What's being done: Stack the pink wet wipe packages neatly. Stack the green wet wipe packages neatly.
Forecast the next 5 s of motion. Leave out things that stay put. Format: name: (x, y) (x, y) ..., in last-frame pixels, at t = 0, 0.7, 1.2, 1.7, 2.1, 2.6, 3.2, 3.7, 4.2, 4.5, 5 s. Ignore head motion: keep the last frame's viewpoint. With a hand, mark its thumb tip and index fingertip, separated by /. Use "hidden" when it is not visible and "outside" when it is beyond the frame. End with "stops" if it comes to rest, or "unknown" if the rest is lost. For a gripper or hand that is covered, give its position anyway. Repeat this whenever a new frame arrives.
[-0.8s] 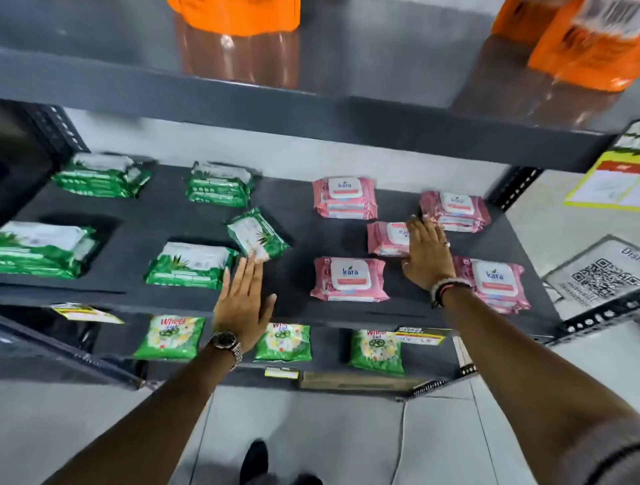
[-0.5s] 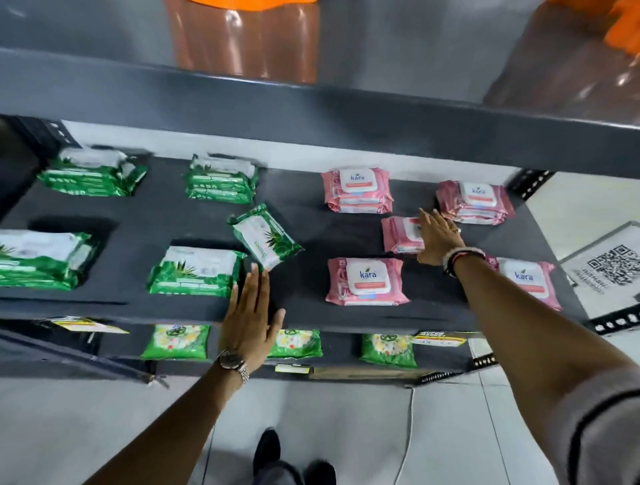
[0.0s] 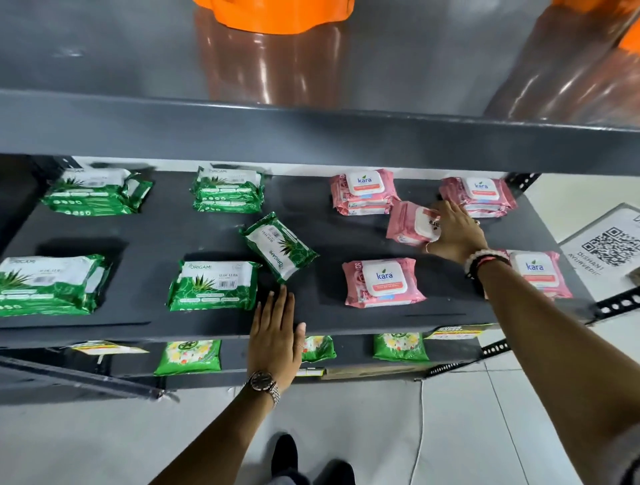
pink wet wipe package: (420, 225) (380, 270) (388, 274) (390, 276) (382, 275) (384, 273) (381, 272) (370, 275) stops
green wet wipe package: (279, 248) (279, 248) (279, 248) (279, 248) (279, 248) (279, 248) (279, 248) (272, 245) (249, 236) (190, 271) (194, 280)
left hand: (301, 319)/(290, 297) (299, 318)/(290, 301) (299, 318)/(291, 301) (298, 319)/(290, 301) (299, 320)/(289, 300) (300, 318)/(290, 299) (296, 326)/(289, 301) (170, 327)/(151, 300) (149, 318)/(142, 296) (148, 320)/(147, 298) (148, 323)/(146, 299)
right hand: (424, 251)/(434, 212) (385, 296)/(376, 240) (361, 258)/(402, 245) (422, 264)/(371, 245) (389, 299)/(385, 245) (386, 295)/(392, 246) (366, 278)/(380, 229) (256, 252)/(281, 230) (233, 255)/(251, 212) (188, 297)/(187, 242) (177, 293)/(187, 245)

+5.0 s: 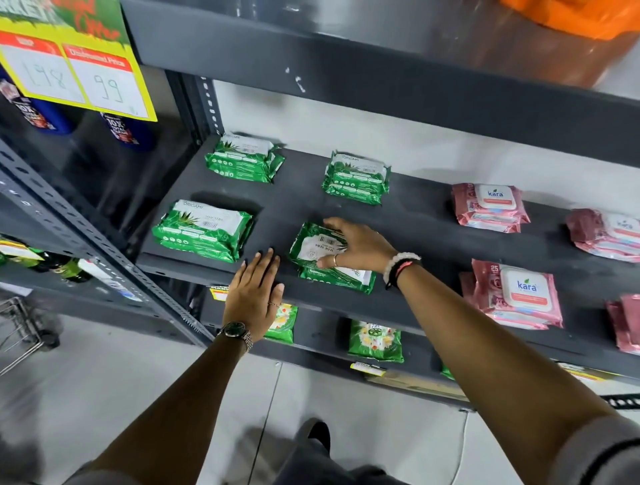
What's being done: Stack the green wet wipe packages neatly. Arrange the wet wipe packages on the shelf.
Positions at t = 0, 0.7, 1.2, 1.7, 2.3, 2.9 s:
green wet wipe package: (328, 254) (337, 255) (337, 253) (332, 251) (344, 254) (344, 254)
left hand: (279, 283)/(275, 261) (278, 283)/(276, 262) (278, 283)/(276, 261) (278, 283)/(276, 262) (374, 241)/(368, 212) (374, 241)/(364, 221)
right hand: (319, 263)/(326, 221) (364, 253)/(315, 240) (333, 272)/(342, 229) (324, 268)/(344, 228) (506, 249)/(513, 242) (509, 260)/(503, 260)

